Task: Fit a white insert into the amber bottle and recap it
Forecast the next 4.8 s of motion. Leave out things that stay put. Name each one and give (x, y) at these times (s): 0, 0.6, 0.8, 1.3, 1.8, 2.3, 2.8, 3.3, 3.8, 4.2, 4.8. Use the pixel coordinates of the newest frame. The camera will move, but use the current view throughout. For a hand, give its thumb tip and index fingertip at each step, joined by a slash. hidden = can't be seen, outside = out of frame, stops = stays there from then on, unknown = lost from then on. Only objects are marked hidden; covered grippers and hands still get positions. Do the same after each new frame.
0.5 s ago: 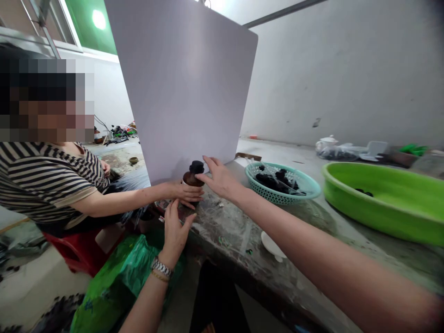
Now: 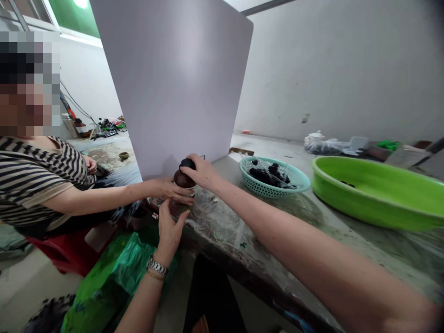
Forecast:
amber bottle: (185, 182) (211, 205) (220, 204) (219, 206) (218, 205) (218, 205) (220, 206) (220, 205) stops
black bottle cap: (187, 166) (215, 182) (225, 186) (224, 185) (226, 184) (224, 185) (265, 175) (287, 227) stops
translucent white bottle insert: hidden hidden hidden hidden hidden hidden (216, 182) (216, 182) (217, 181) (220, 174) (272, 207)
left hand: (185, 211)/(170, 198) (216, 214)/(189, 186) (227, 211)/(200, 182) (227, 211)/(209, 188) (225, 211)/(209, 190) (226, 210)/(208, 190) stops
right hand: (182, 168)/(183, 161) (206, 184)/(204, 178) (216, 190)/(210, 181) (208, 184)/(217, 181) (210, 186)/(219, 179) (208, 187)/(217, 183) (247, 173)/(246, 169) (281, 227)/(282, 224) (224, 183)/(218, 179) (225, 169)/(223, 176) (267, 207)/(270, 207)

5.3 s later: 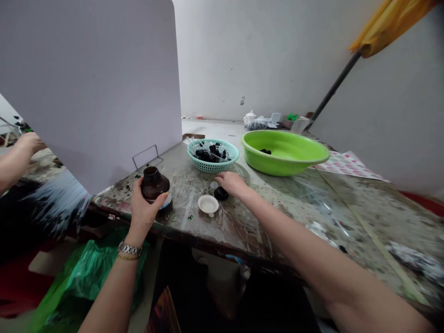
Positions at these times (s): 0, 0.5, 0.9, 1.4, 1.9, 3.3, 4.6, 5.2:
amber bottle: (155, 189) (155, 188) (155, 188) (155, 188) (170, 184) (179, 184) stops
small white dish: (208, 203) (208, 203) (208, 204) (208, 204) (208, 205) (196, 159) (186, 155) (184, 156)
left hand: (165, 193)/(146, 177) (166, 192)/(146, 177) (166, 193)/(146, 177) (165, 191)/(146, 177) (179, 189)/(162, 173) (187, 190)/(170, 173) stops
right hand: (215, 178)/(216, 179) (214, 215)/(215, 192) (206, 216)/(209, 191) (206, 214)/(208, 192) (207, 210)/(208, 192) (196, 169)/(191, 143) (188, 165)/(177, 143) (188, 164)/(175, 145)

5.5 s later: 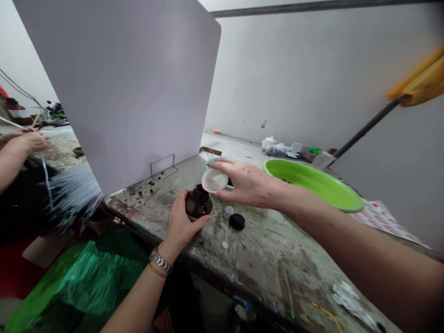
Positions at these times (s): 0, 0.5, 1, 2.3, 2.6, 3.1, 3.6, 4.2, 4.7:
small white dish: (214, 180) (211, 180) (206, 180) (214, 181) (211, 183) (208, 176) (204, 177) (199, 180) (197, 180)
right hand: (217, 190)/(205, 166) (217, 187)/(205, 174) (217, 185)/(209, 180) (215, 187)/(205, 166) (217, 184)/(201, 169) (209, 180)/(201, 181) (205, 183)/(198, 183) (204, 185)/(196, 184) (203, 186)/(195, 185)

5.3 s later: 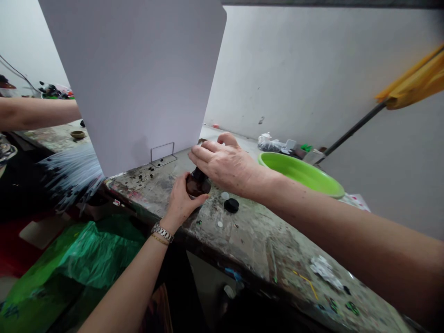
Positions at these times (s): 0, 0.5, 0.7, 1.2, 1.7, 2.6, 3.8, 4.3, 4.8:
translucent white bottle insert: (225, 196) (225, 196) (225, 196) (225, 196) (225, 196) hidden (207, 163) (205, 164) (203, 165)
small white dish: (203, 153) (204, 151) (205, 150) (229, 161) (253, 199) stops
right hand: (205, 162)/(198, 162) (206, 162)/(198, 161) (208, 161)/(197, 159) (226, 168)/(230, 142) (249, 202)/(258, 189) unknown

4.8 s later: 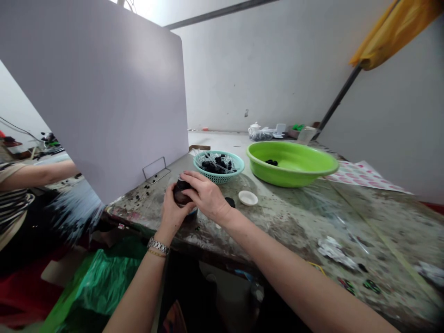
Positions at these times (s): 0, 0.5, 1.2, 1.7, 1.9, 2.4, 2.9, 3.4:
black bottle cap: (230, 202) (227, 205) (205, 170) (181, 180) (181, 177) (182, 180) stops
right hand: (186, 189)/(181, 175) (230, 211)/(227, 203) (205, 177)/(203, 168) (183, 182)/(178, 179) (177, 179)/(184, 177) (181, 183)/(180, 178) (178, 182)/(184, 174) (173, 184)/(175, 172)

